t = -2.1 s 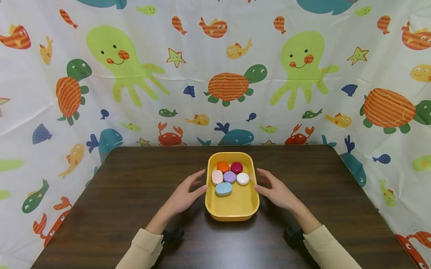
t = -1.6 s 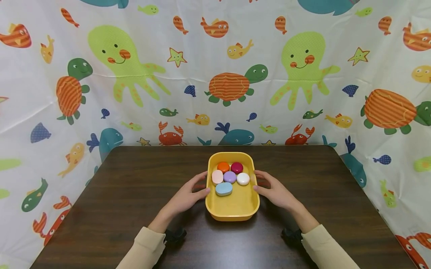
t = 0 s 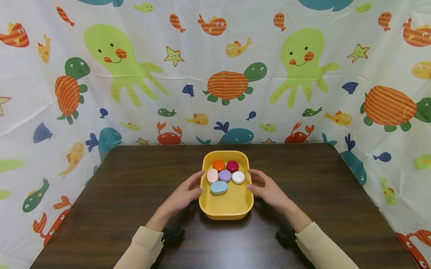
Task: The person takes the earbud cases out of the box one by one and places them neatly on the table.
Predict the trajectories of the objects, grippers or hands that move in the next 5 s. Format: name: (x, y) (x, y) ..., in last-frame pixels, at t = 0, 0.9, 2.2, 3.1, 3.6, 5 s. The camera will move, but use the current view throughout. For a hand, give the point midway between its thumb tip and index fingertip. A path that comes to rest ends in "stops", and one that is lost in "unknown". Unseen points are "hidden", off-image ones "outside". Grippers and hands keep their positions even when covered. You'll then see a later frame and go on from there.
yellow plastic box: (226, 185) (218, 185) (208, 185) (203, 184) (203, 184) (196, 185)
left hand: (192, 179) (184, 178) (175, 178) (171, 177) (170, 178) (164, 177)
right hand: (233, 177) (226, 176) (217, 176) (212, 176) (212, 175) (205, 176)

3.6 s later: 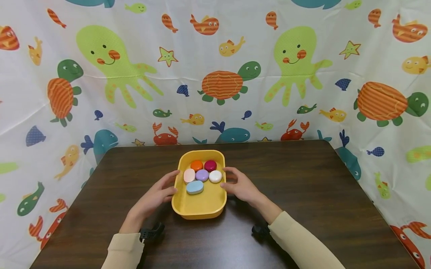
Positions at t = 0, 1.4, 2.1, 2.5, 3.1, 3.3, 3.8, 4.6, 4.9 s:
yellow plastic box: (200, 185) (193, 185) stops
left hand: (167, 179) (160, 179) stops
right hand: (209, 175) (201, 176) (200, 176) (200, 176) (200, 174) (200, 174) (198, 174) (187, 176) (183, 176)

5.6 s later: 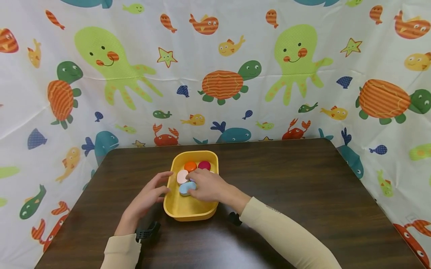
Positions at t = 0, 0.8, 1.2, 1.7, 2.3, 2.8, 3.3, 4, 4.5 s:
light blue earbud case: (188, 188) (186, 191) (186, 193) (186, 198) (187, 200) (187, 199) (187, 196) (189, 191) (193, 186)
right hand: (176, 185) (170, 193) (170, 195) (173, 199) (173, 200) (173, 199) (173, 197) (174, 193) (178, 187)

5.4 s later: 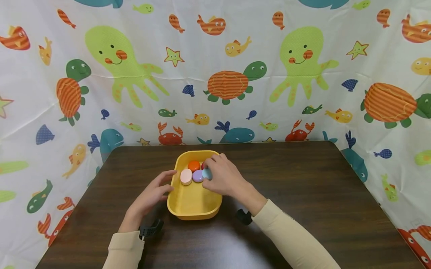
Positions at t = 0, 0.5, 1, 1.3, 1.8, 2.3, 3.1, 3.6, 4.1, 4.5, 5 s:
light blue earbud case: (207, 174) (214, 167) (219, 164) (222, 163) (225, 161) (228, 161) (230, 166) (230, 168) stops
right hand: (193, 174) (200, 168) (205, 164) (207, 163) (210, 161) (214, 161) (215, 167) (215, 168) (215, 165) (214, 163) (211, 161)

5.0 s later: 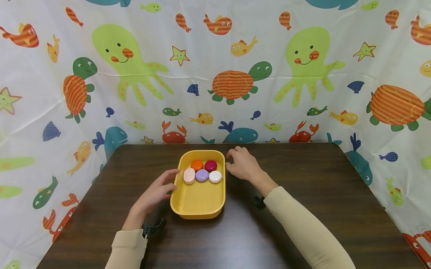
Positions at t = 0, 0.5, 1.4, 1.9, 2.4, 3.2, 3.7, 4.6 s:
right hand: (214, 161) (207, 160) (193, 165) (185, 167) (180, 173) (174, 181) (176, 185) (176, 190)

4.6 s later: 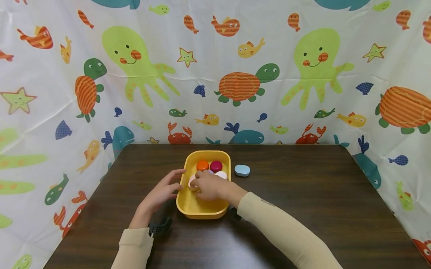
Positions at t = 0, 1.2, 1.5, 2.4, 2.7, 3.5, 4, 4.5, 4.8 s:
pale pink earbud case: (194, 183) (194, 190) (193, 191) (197, 191) (197, 190) (200, 185) (203, 182) (206, 177) (209, 174)
right hand: (182, 190) (178, 189) (179, 190) (183, 191) (183, 189) (187, 185) (190, 183) (193, 177) (196, 174)

